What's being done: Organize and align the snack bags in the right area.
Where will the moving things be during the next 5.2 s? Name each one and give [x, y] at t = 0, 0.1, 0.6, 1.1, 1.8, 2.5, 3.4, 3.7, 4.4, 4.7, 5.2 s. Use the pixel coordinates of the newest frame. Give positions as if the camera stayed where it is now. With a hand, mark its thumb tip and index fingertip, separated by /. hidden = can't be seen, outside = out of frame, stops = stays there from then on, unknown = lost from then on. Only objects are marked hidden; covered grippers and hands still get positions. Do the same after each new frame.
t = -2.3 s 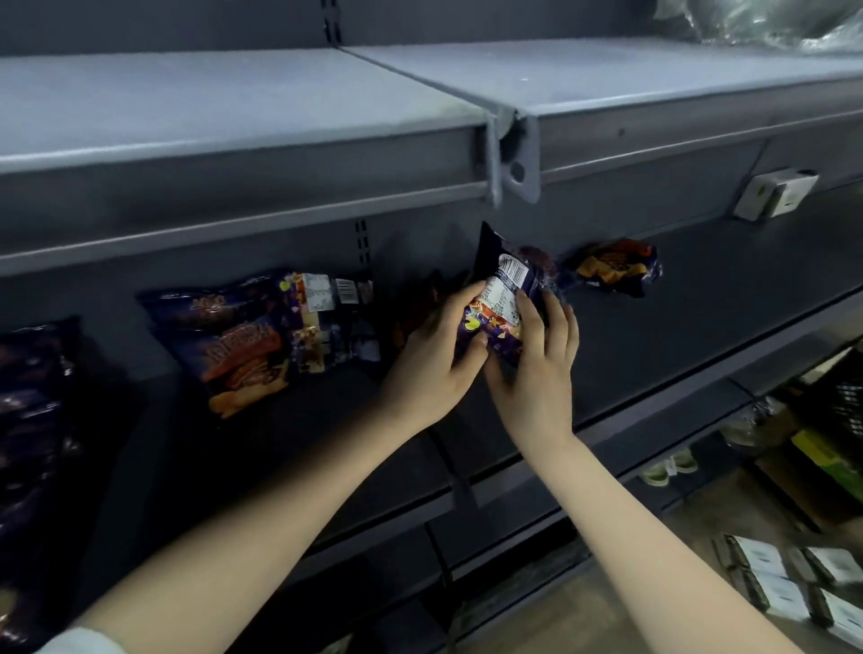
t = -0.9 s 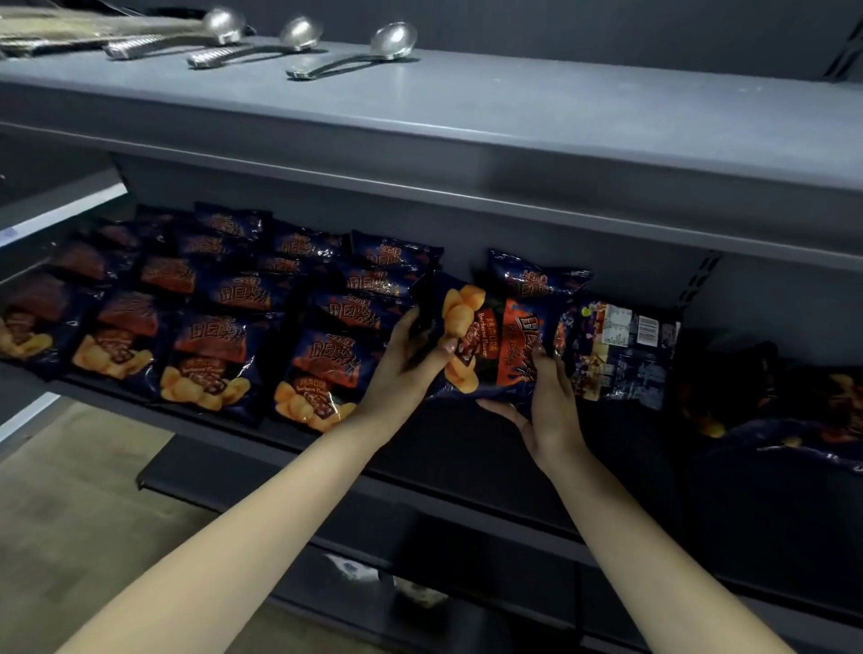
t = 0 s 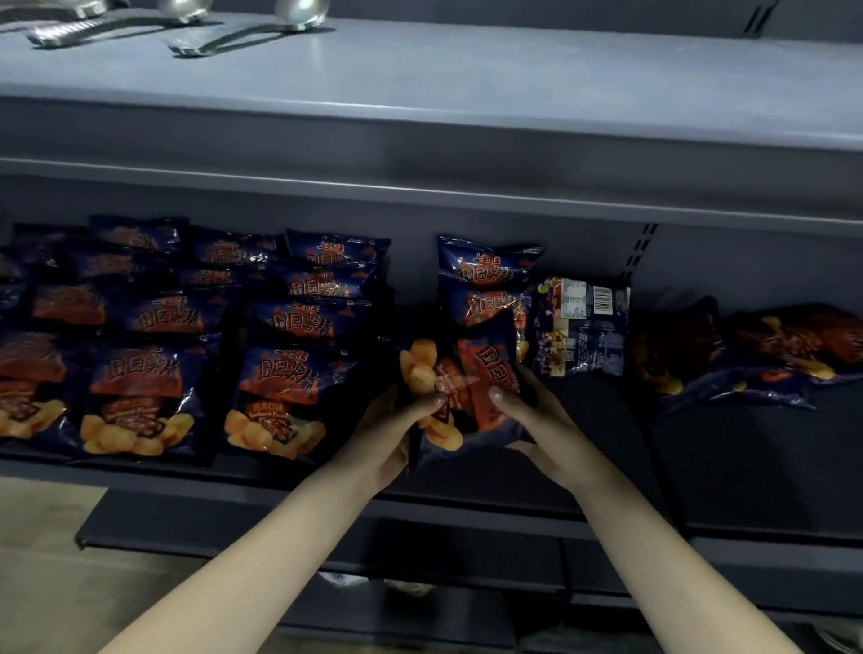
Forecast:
dark blue and orange chip bag: [458, 384] [451, 370] [480, 362] [477, 405] [488, 364] [484, 342] [483, 340] [453, 341] [413, 321] [433, 316] [472, 309]
left hand: [442, 396]/[442, 365] [435, 379]/[437, 354] [453, 376]/[458, 356] [468, 409]/[457, 358] [486, 364]/[448, 313] [472, 354]/[451, 298] [480, 351]/[452, 304] [438, 353]/[413, 299] [413, 348]/[364, 296] [432, 339]/[390, 287] [466, 331]/[450, 287]
right hand: [487, 394]/[484, 362] [505, 375]/[489, 351] [478, 399]/[497, 362] [497, 429]/[510, 379] [511, 394]/[518, 356] [501, 363]/[517, 325] [511, 362]/[518, 323] [481, 361]/[495, 324] [433, 355]/[442, 310] [454, 348]/[467, 301] [484, 351]/[493, 302]

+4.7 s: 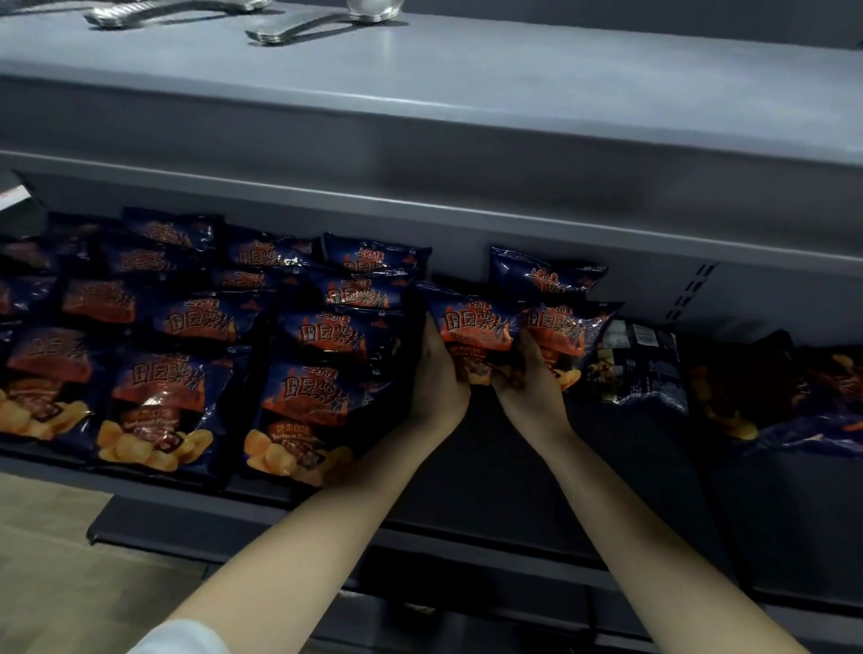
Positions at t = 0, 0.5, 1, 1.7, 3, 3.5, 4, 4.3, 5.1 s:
dark blue and orange chip bag: [475, 334] [516, 328] [468, 305] [460, 321] [463, 315] [463, 316] [464, 313] [462, 311] [470, 306]
dark blue and orange chip bag: [564, 340] [564, 340] [564, 340] [564, 340] [564, 340] [564, 340] [564, 340] [564, 340] [625, 367]
left hand: [471, 359]/[430, 301] [508, 353]/[493, 304] [458, 334]/[433, 290] [454, 352]/[418, 313] [444, 358]/[419, 313] [463, 357]/[416, 329] [465, 357]/[422, 332] [465, 358]/[420, 330] [584, 377]/[543, 311]
right hand: [495, 371]/[511, 320] [527, 376]/[540, 323] [479, 343]/[506, 295] [472, 395]/[472, 336] [443, 399]/[460, 348] [442, 400]/[459, 350] [450, 397]/[471, 349] [454, 398]/[473, 346] [600, 391]/[653, 335]

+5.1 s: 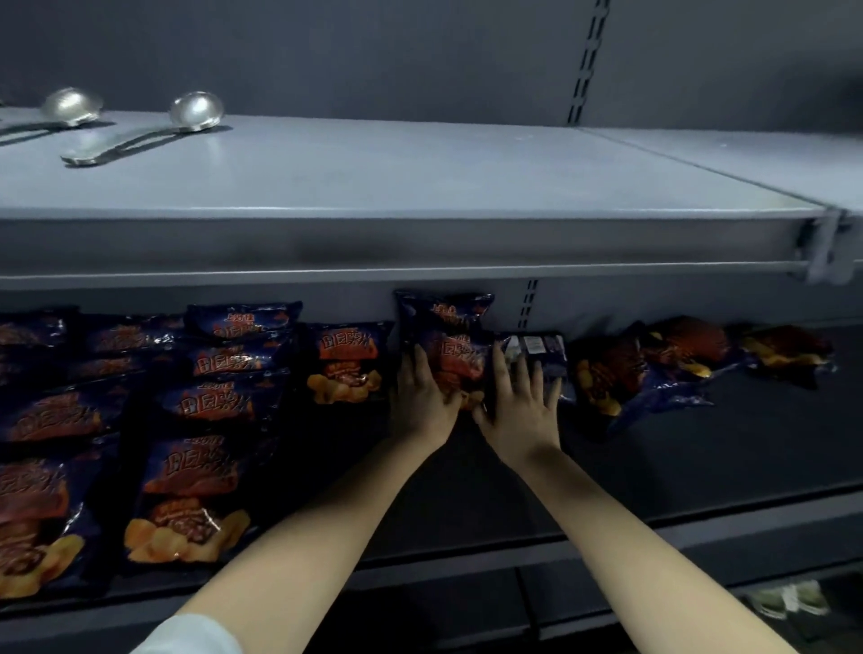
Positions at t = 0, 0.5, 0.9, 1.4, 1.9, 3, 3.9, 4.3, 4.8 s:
dark blue and orange chip bag: [454, 367] [456, 366] [449, 347] [363, 389] [354, 390] [348, 383] [348, 377] stops
left hand: [461, 388]/[417, 340] [469, 388]/[410, 335] [461, 374]/[406, 324] [363, 431]/[327, 372] [363, 444]/[319, 405] [358, 428]/[323, 393] [355, 447]/[349, 429] [351, 458]/[344, 418] [352, 459]/[344, 414]
right hand: [473, 397]/[501, 341] [478, 419]/[487, 356] [455, 414]/[478, 347] [374, 442]/[388, 381] [365, 449]/[376, 392] [353, 437]/[368, 390] [362, 442]/[352, 419] [390, 415]/[382, 404] [380, 422]/[374, 394]

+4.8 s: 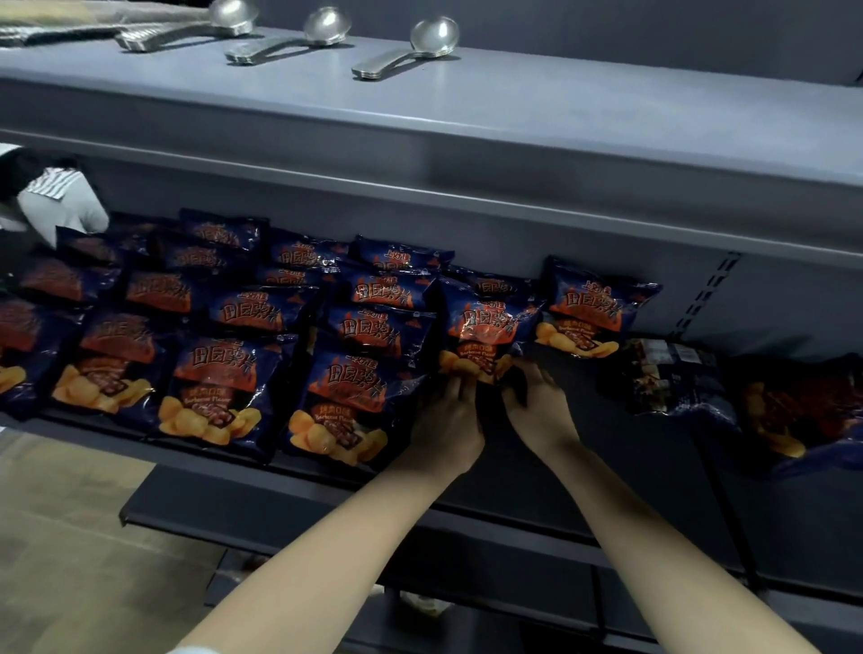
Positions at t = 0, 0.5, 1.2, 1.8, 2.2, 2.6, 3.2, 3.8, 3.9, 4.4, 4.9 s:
dark blue and orange chip bag: [589, 310] [589, 310] [586, 309] [591, 312] [585, 312] [604, 291] [608, 284] [499, 337] [492, 347] [491, 368] [480, 362]
left hand: [473, 414]/[471, 369] [479, 407]/[493, 348] [582, 333]/[586, 271] [609, 324]/[610, 267] [593, 315]/[580, 264] [621, 283]/[605, 271] [605, 291]/[613, 239] [499, 365]/[514, 314] [491, 379]/[505, 327] [483, 393]/[492, 334] [494, 397]/[479, 333]
right hand: [507, 387]/[504, 358] [526, 386]/[522, 357] [609, 348]/[624, 297] [605, 355]/[636, 301] [600, 360]/[617, 303] [619, 342]/[656, 278] [621, 333]/[670, 276] [502, 399]/[551, 335] [491, 407]/[537, 346] [477, 418]/[520, 356] [465, 410]/[509, 350]

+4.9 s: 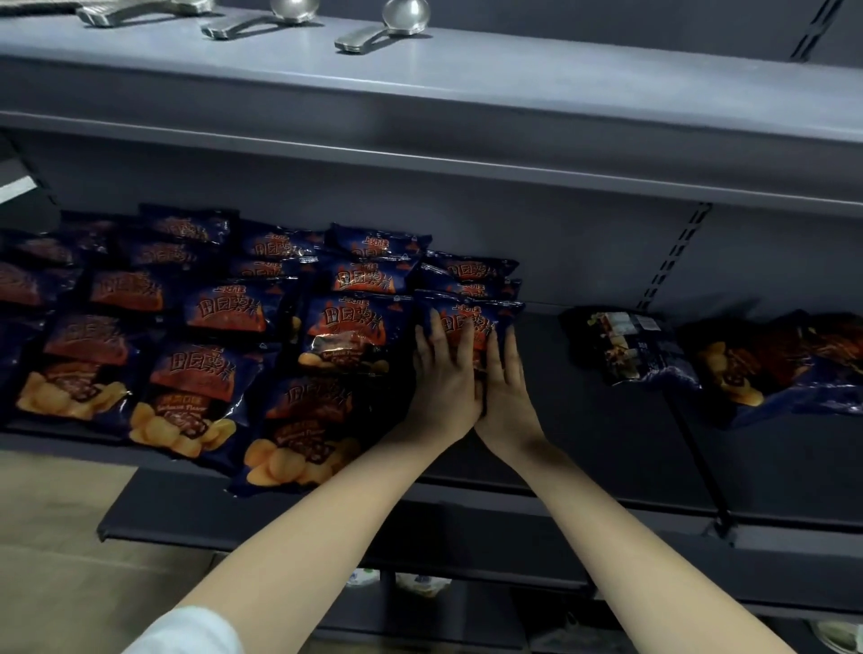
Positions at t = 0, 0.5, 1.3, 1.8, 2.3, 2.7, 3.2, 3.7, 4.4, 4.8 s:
dark blue and orange chip bag: [742, 361] [742, 361] [742, 361] [742, 361] [742, 361] [742, 361] [742, 361] [742, 361] [737, 363] [741, 343]
dark blue and orange chip bag: [305, 432] [305, 432] [310, 425] [315, 403] [331, 381] [328, 388] stops
left hand: [482, 373]/[464, 312] [465, 372]/[458, 306] [266, 447]/[220, 404] [285, 426]/[245, 380] [304, 402]/[272, 353] [319, 404]/[295, 346] [519, 412]/[516, 346] [706, 416]/[696, 359] [770, 434]/[785, 353] [782, 377]/[765, 315]
right hand: [455, 388]/[494, 327] [446, 382]/[484, 321] [302, 453]/[324, 380] [305, 437]/[323, 367] [321, 407]/[346, 346] [335, 418]/[362, 352] [527, 420]/[561, 370] [727, 411]/[768, 363] [796, 440]/[820, 382] [832, 419]/[862, 354]

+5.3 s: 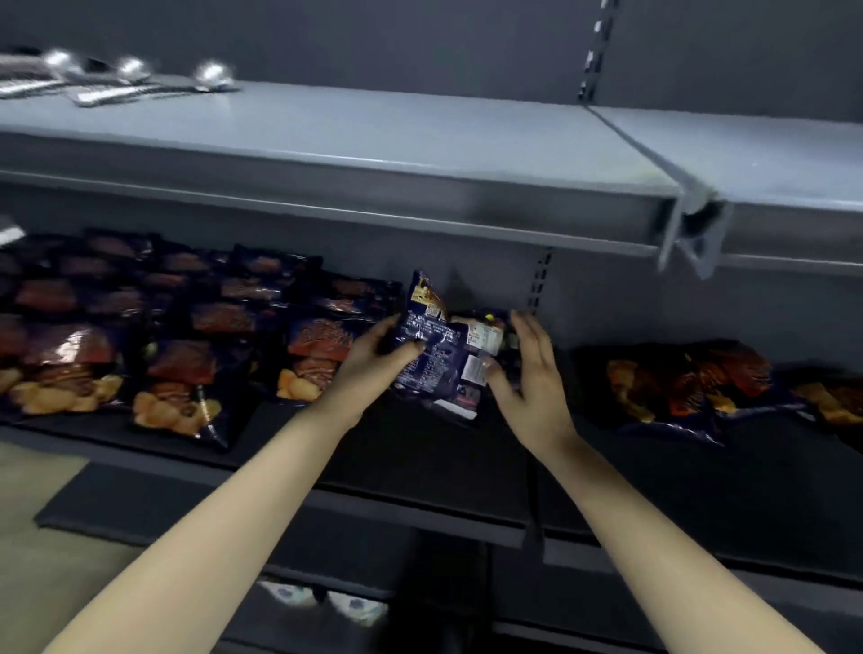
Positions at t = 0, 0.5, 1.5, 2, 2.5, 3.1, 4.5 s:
dark blue and orange chip bag: [440, 353] [309, 431] [269, 330] [303, 371] [333, 386] [329, 383] [343, 396]
left hand: [424, 341]/[415, 314] [278, 401]/[281, 357] [258, 360]/[233, 317] [276, 378]/[268, 345] [304, 442]/[307, 374] [304, 457]/[302, 384] [663, 455]/[650, 385]
right hand: [484, 356]/[509, 312] [288, 421]/[299, 383] [353, 321]/[336, 335] [311, 388]/[317, 365] [339, 407]/[377, 369] [331, 402]/[381, 370] [671, 474]/[689, 415]

